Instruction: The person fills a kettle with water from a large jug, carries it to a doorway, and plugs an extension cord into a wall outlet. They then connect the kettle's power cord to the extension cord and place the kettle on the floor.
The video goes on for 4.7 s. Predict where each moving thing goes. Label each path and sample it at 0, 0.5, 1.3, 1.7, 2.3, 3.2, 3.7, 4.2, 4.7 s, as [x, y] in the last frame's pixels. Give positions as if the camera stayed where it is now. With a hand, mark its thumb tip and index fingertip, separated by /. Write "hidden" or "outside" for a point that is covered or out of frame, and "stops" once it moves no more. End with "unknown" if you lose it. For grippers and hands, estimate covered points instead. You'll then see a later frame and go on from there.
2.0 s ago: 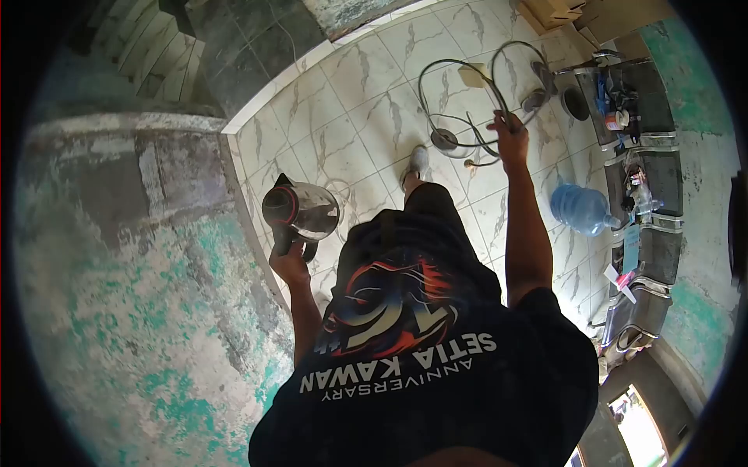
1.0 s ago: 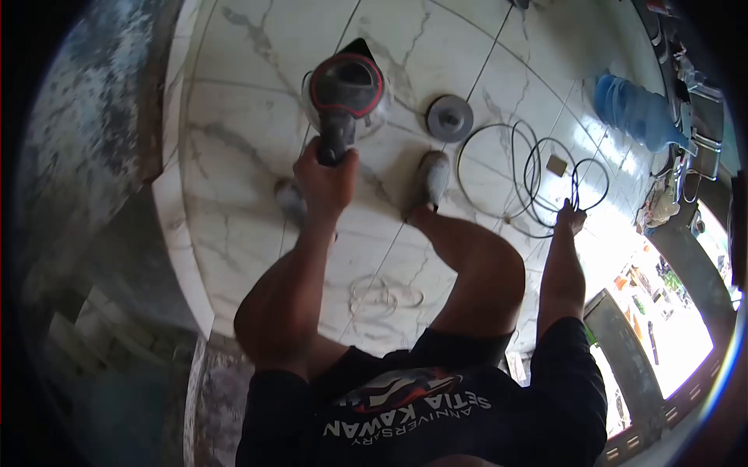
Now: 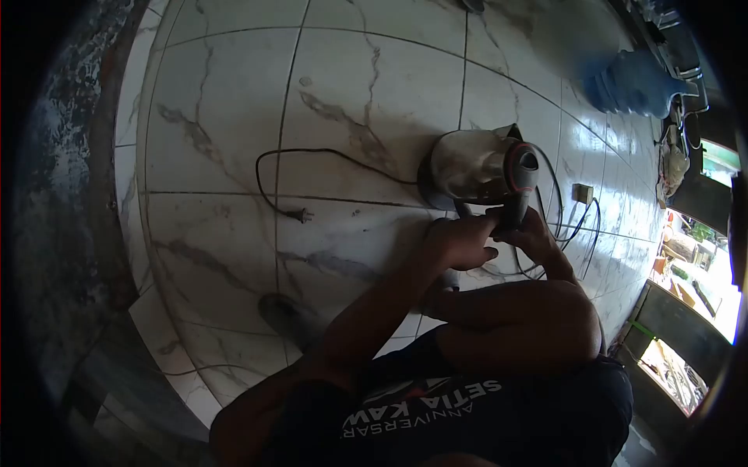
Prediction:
steel electric kettle with black and red lid: [482, 167] [488, 194] [422, 142] [447, 166] [454, 149] [444, 143] [454, 149] [446, 155] [449, 155]
round black kettle base with power cord: [428, 183] [429, 177] [314, 163] [396, 142] [397, 154] [395, 156] [322, 172] stops
left hand: [495, 253]/[495, 225] [402, 186]/[395, 175] [367, 165]/[353, 170] [368, 167]/[356, 171] [374, 172]/[365, 175] [373, 179]/[369, 176] [426, 170]/[413, 143] [498, 253]/[503, 231] [485, 278]/[498, 270]
right hand: [502, 236]/[496, 210] [503, 251]/[502, 239] [444, 204]/[455, 188] [478, 205]/[502, 183] [470, 199]/[474, 199] [475, 188]/[481, 191] [458, 218]/[462, 202] [473, 229]/[468, 205] [481, 235]/[472, 201]

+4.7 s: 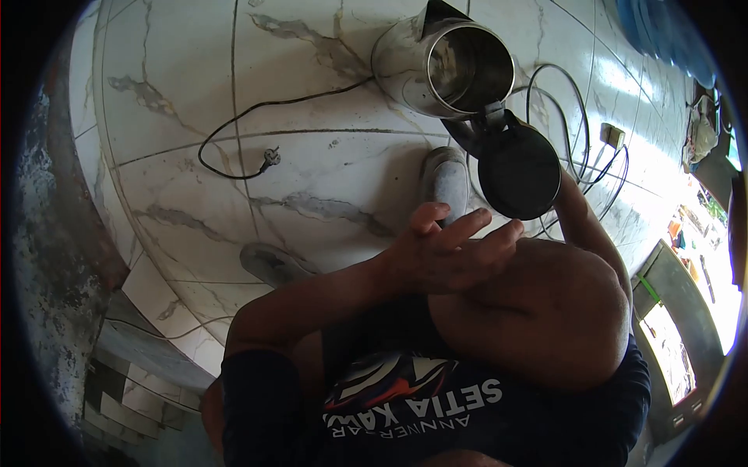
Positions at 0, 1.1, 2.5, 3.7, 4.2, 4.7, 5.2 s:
steel electric kettle with black and red lid: [448, 70] [438, 67] [420, 61] stops
grey extension cord with cream socket: [579, 146] [579, 146] [577, 164] [547, 137] [632, 142] hidden hidden
left hand: [491, 247]/[509, 242] [444, 155]/[437, 172] [282, 174]/[283, 148] [648, 267]/[602, 158] [556, 123]/[486, 12] unknown
right hand: [491, 181]/[481, 133] [447, 170]/[443, 145] [503, 118]/[508, 117] [523, 224]/[521, 232] [697, 235]/[689, 211] unknown

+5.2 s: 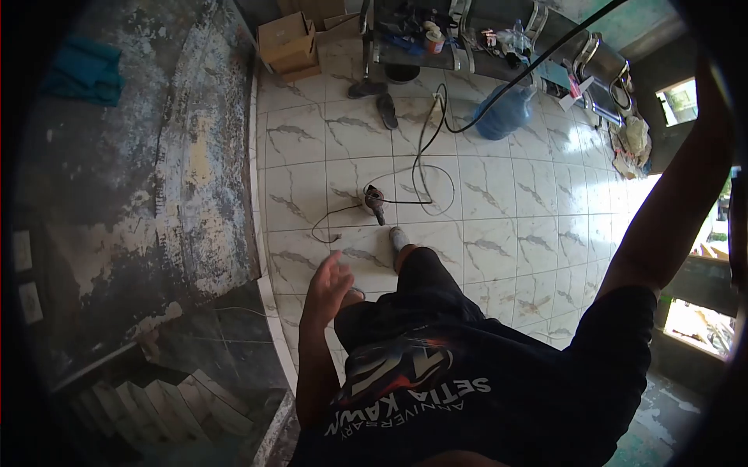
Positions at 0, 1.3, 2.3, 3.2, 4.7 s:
grey extension cord with cream socket: [438, 134] [362, 156] [150, 208] [133, 234] [346, 179]
left hand: [351, 276]/[339, 253] [320, 48]/[316, 59] [56, 320]/[41, 310] [61, 358]/[62, 387] [310, 279]/[304, 270]

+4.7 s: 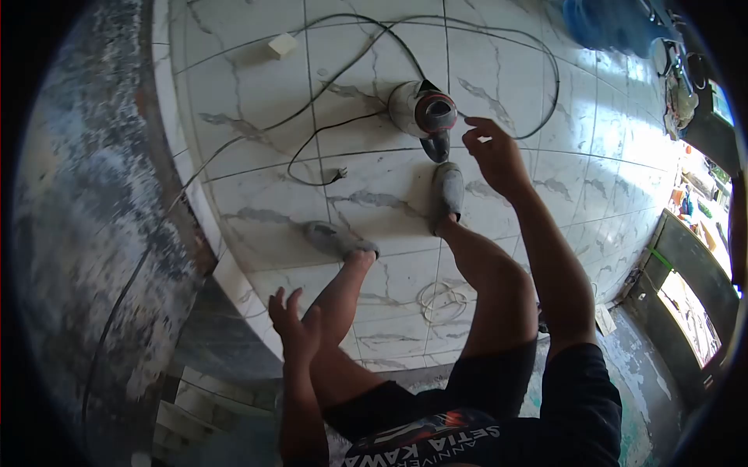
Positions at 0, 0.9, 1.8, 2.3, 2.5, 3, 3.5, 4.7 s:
grey extension cord with cream socket: [351, 64] [351, 64] [351, 64] [351, 64] [351, 64] [289, 41] [336, 57] [368, 98]
round black kettle base with power cord: [321, 131] [321, 131] [335, 124] [358, 92] [483, 11] [476, 82] [389, 46] [358, 101]
left hand: [316, 312]/[298, 294] [340, 243]/[327, 225] [364, 134]/[363, 135] [371, 50]/[372, 43] [478, 38]/[477, 25] [297, 50]/[272, 37] [328, 47]/[354, 53] [379, 84]/[390, 98]
right hand: [466, 139]/[470, 123] [457, 156]/[442, 138] [446, 174]/[434, 154] [477, 115]/[472, 99] [474, 51]/[461, 35] [495, 39]/[476, 38] [428, 55]/[429, 49] [432, 117]/[436, 111]

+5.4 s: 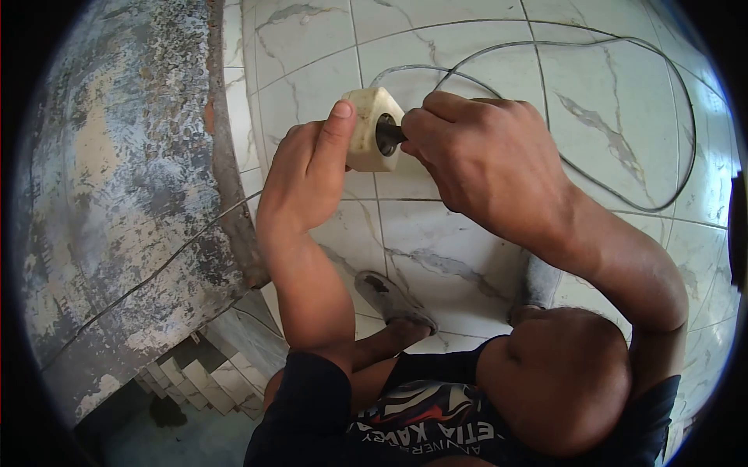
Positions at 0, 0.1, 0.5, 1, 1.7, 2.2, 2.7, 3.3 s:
grey extension cord with cream socket: [370, 128] [373, 128] [376, 118] [336, 93] [462, 69] stops
round black kettle base with power cord: [390, 134] [392, 133] [394, 118] [432, 152] stops
left hand: [337, 95]/[348, 154] [341, 90]/[345, 156] [349, 81]/[353, 147] [316, 90]/[330, 105] [332, 152]/[320, 142] [404, 159]/[427, 147] [418, 166]/[435, 147] [441, 172]/[442, 148]
right hand: [435, 144]/[435, 134] [438, 146]/[435, 134] [435, 127]/[428, 121] [554, 133]/[559, 131] [508, 243]/[519, 230] [513, 241]/[537, 217] [515, 247]/[526, 226] [513, 249]/[539, 223]

